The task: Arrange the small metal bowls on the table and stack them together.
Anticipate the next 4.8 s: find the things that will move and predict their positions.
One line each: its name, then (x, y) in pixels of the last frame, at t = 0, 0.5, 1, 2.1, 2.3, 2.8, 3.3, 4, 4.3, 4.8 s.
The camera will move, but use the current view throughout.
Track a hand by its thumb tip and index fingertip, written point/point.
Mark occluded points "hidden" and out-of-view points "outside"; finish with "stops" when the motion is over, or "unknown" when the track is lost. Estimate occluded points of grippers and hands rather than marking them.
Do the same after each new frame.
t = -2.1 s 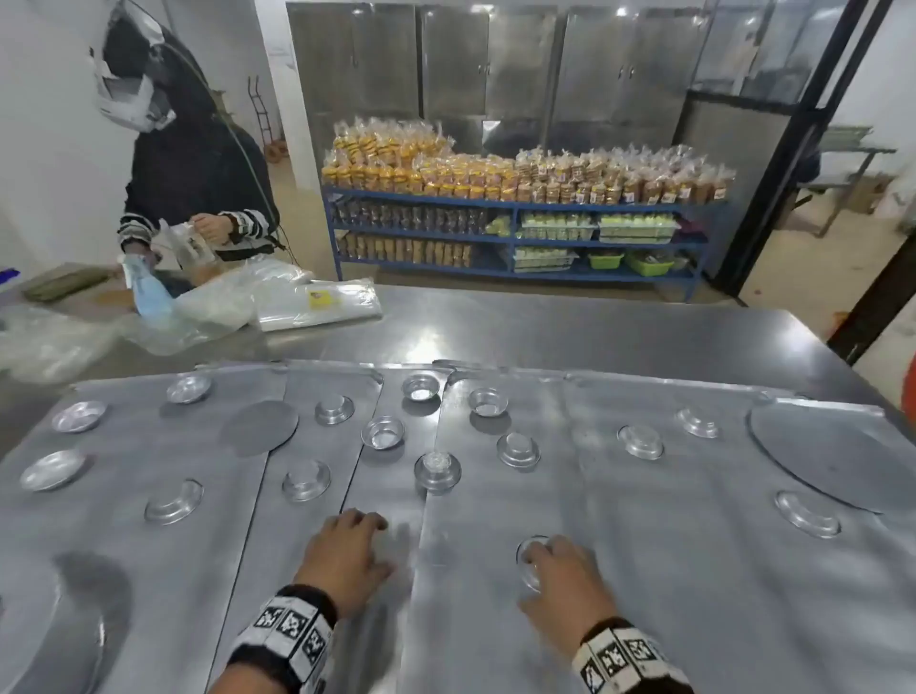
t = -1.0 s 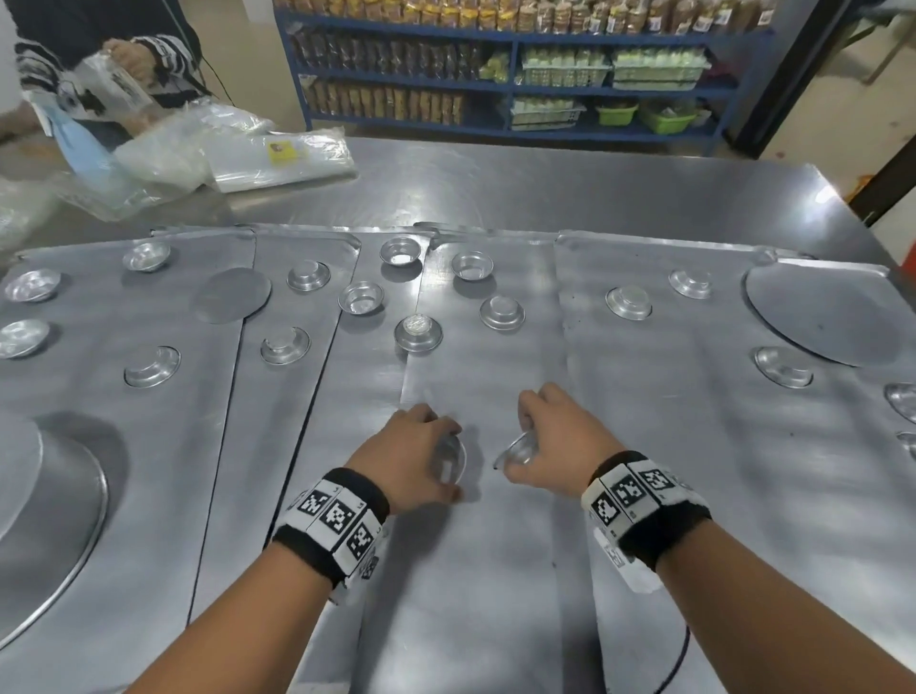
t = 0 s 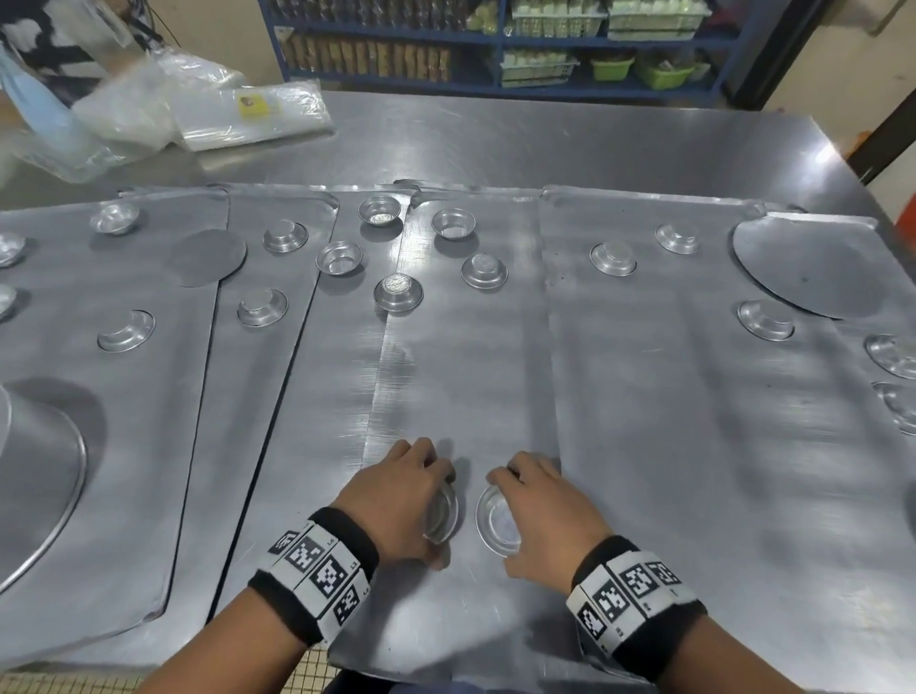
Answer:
small metal bowl: (439, 512) (421, 544) (421, 544) (421, 544) (421, 544) (421, 544) (421, 544) (421, 544) hidden hidden
small metal bowl: (613, 259) (613, 259) (613, 259) (619, 264) (593, 290) (502, 384) (441, 487) (428, 532) (427, 562) (449, 514)
small metal bowl: (764, 319) (764, 319) (764, 319) (754, 298) (719, 302) (578, 385) (500, 514) (500, 523) (499, 522) (501, 510)
left hand: (448, 564)/(453, 479) (526, 433)/(520, 402) (629, 284)/(625, 254) (633, 281)/(620, 244) (621, 287)/(595, 259) (514, 415)/(500, 375) (456, 533)/(457, 459) (423, 583)/(440, 507) (418, 615)/(443, 526) (444, 559)/(456, 482)
right hand: (507, 562)/(487, 477) (572, 455)/(579, 414) (737, 330)/(760, 311) (739, 312)/(770, 283) (697, 318)/(734, 292) (574, 412)/(603, 414) (512, 583)/(485, 477) (515, 582)/(488, 485) (514, 581)/(485, 484) (509, 554)/(491, 477)

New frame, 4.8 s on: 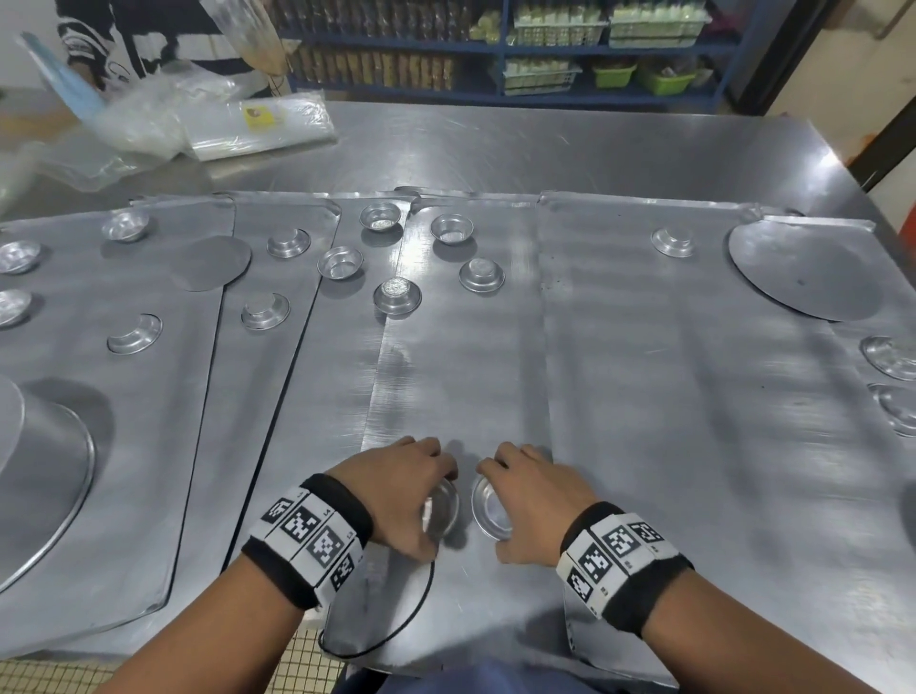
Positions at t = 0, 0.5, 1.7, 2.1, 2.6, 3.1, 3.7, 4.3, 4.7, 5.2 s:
small metal bowl: (441, 509) (459, 489) hidden hidden hidden hidden (449, 492) (449, 492) hidden hidden
small metal bowl: (492, 507) (500, 492) hidden hidden hidden hidden (506, 493) (506, 493) hidden hidden
small metal bowl: (890, 358) (890, 358) (890, 358) (893, 360) (895, 363) (794, 346) (634, 320) (459, 458) (459, 486) (454, 489)
small metal bowl: (896, 408) (896, 408) (896, 408) (896, 408) (896, 414) outside (702, 352) (513, 464) (503, 483) (506, 488)
left hand: (436, 553)/(449, 479) (470, 527)/(469, 459) (895, 363)/(896, 340) outside/(901, 360) (893, 379)/(907, 351) outside/(909, 299) (665, 344)/(647, 302) (465, 517)/(457, 443) (454, 537)/(456, 459) (456, 520)/(459, 460)
right hand: (501, 549)/(484, 475) (499, 532)/(491, 455) outside outside (906, 412)/(911, 387) outside (716, 376)/(745, 370) (524, 523)/(502, 443) (510, 539)/(491, 452) (502, 550)/(488, 452)

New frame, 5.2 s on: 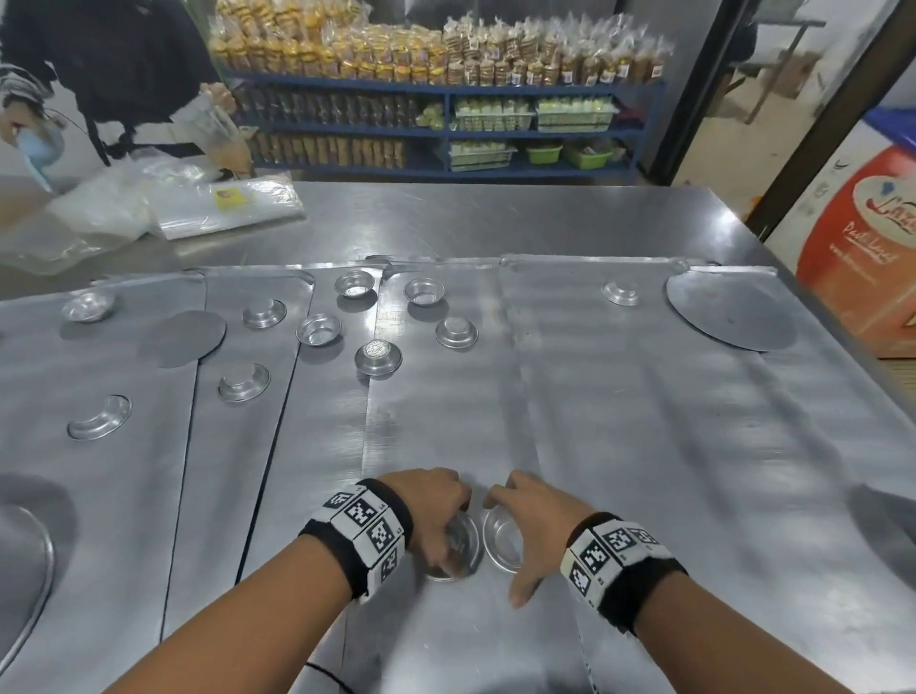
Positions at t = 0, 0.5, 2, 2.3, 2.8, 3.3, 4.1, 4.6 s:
small metal bowl: (457, 333) (457, 333) (467, 323) (462, 334) (447, 401) (431, 416) (457, 498) (464, 545)
small metal bowl: (621, 293) (621, 293) (620, 318) (607, 322) (554, 340) (551, 340) (520, 474) (506, 539)
left hand: (464, 574)/(458, 513) (490, 367)/(481, 349) (488, 341)/(468, 313) (483, 345)/(459, 327) (463, 401)/(426, 399) (449, 433)/(427, 420) (462, 541)/(456, 481) (458, 587)/(460, 514)
right hand: (513, 600)/(486, 502) (585, 399)/(592, 383) (601, 323)/(620, 294) (595, 328)/(609, 307) (557, 377)/(569, 364) (552, 361)/(540, 325) (522, 516)/(506, 456) (510, 580)/(498, 520)

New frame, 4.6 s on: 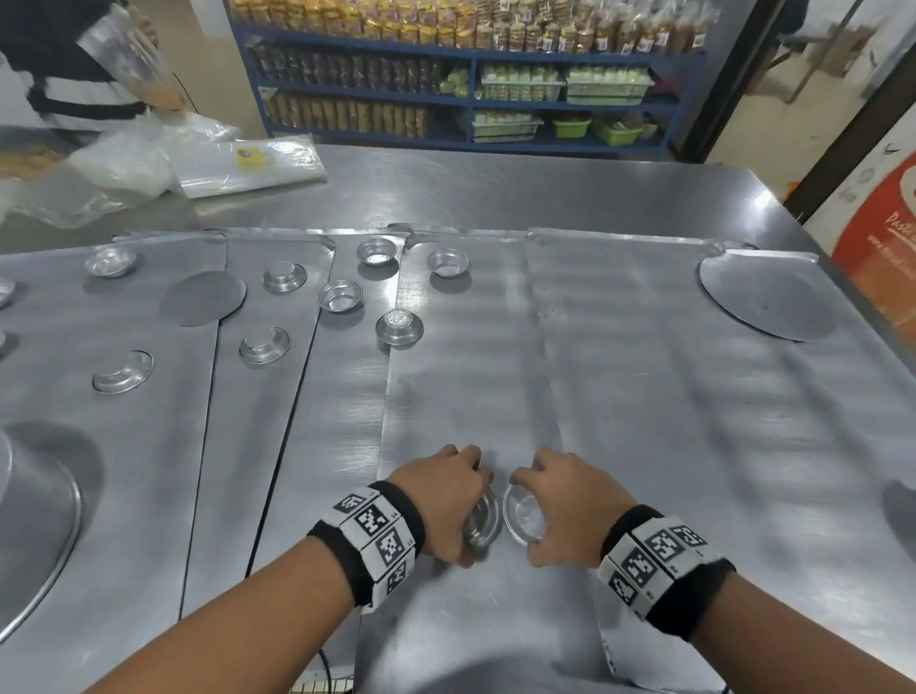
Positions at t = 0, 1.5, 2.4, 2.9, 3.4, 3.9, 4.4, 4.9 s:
small metal bowl: (399, 328) (406, 315) (441, 412) (477, 503) (479, 514) (466, 507) stops
small metal bowl: (448, 263) (441, 262) (509, 416) (527, 504) (525, 516) (538, 512) stops
left hand: (477, 557)/(480, 486) (422, 325)/(400, 310) (449, 426)/(444, 378) (474, 542)/(469, 476) (473, 554)/(477, 478) (424, 440)/(416, 405) (279, 330)/(269, 314) (298, 352)/(275, 326)
right hand: (530, 554)/(519, 495) (438, 284)/(437, 248) (532, 455)/(492, 397) (550, 552)/(510, 472) (556, 557)/(512, 478) (481, 458)/(474, 406) (337, 317)/(351, 295) (328, 319)/(333, 287)

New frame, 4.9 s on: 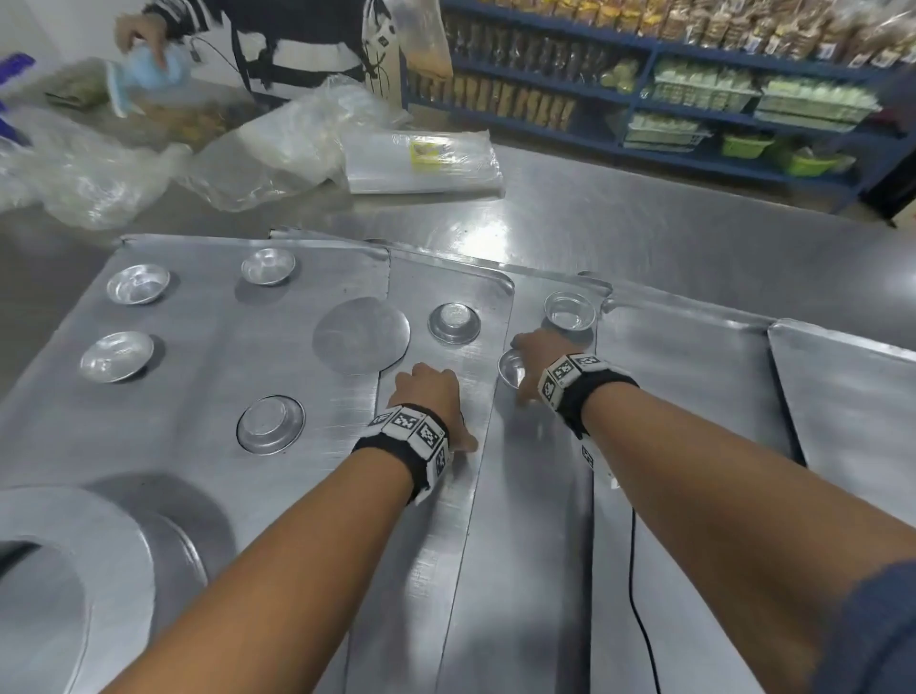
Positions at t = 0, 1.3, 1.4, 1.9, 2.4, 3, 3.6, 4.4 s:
small metal bowl: hidden (714, 688) outside outside outside outside hidden hidden
small metal bowl: (515, 368) outside outside outside outside outside hidden hidden
small metal bowl: (455, 323) (455, 323) (455, 323) (455, 323) (455, 323) (455, 323) (471, 320) (503, 354)
small metal bowl: (570, 312) (570, 312) (570, 312) (570, 312) (570, 312) (570, 312) (565, 309) (586, 334)
left hand: (472, 444)/(444, 396) outside outside outside outside (571, 448)/(555, 420) (480, 331)/(454, 304) (525, 350)/(490, 333)
right hand: (512, 404)/(517, 354) outside/(782, 691) outside outside outside (657, 470)/(657, 423) (549, 326)/(569, 307) (581, 367)/(587, 316)

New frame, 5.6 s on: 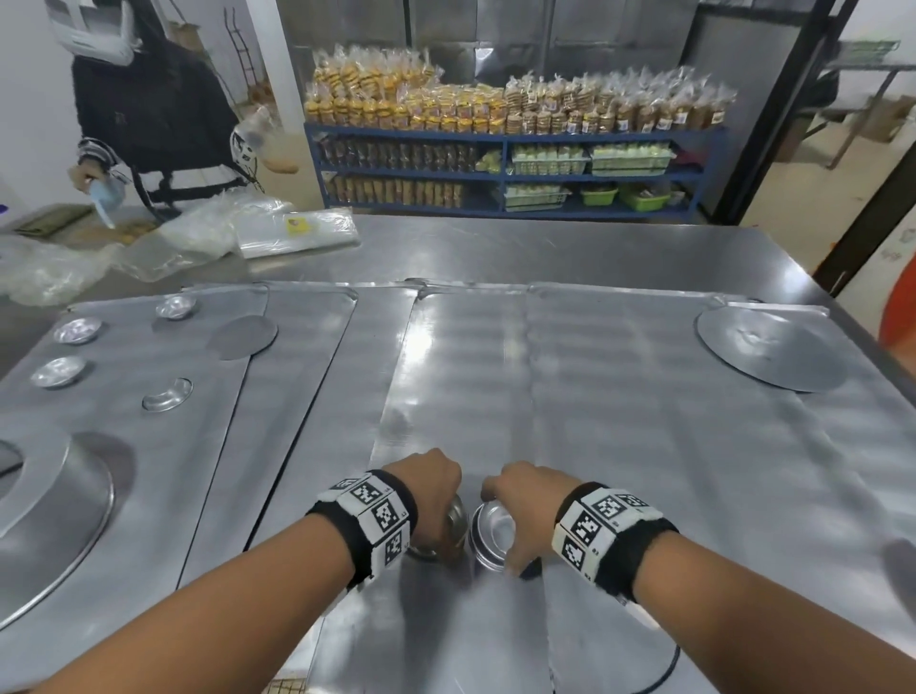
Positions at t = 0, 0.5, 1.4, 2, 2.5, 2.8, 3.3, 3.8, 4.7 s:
small metal bowl: (451, 522) (452, 533) (390, 517) (390, 517) (390, 517) (390, 517) (390, 517) (390, 517) hidden
small metal bowl: (494, 531) (491, 540) (457, 534) hidden hidden hidden hidden hidden hidden
small metal bowl: (59, 371) (59, 371) (59, 371) (66, 369) (73, 367) (87, 355) (136, 336) (301, 407) (444, 531)
small metal bowl: (166, 395) (166, 395) (166, 395) (166, 395) (158, 397) (160, 390) (198, 397) (339, 426) (485, 530)
left hand: (447, 554)/(435, 505) (425, 552)/(428, 517) (261, 409)/(246, 414) (72, 357)/(71, 342) (80, 384)/(70, 366) (89, 372)/(80, 356) (138, 355)/(136, 330) (297, 442)/(309, 403) (429, 563)/(444, 516)
right hand: (520, 573)/(499, 510) (515, 579)/(492, 520) (289, 434)/(303, 414) (149, 388)/(155, 369) (157, 409)/(156, 383) (147, 403)/(153, 377) (188, 404)/(209, 376) (345, 459)/(355, 425) (508, 588)/(475, 513)

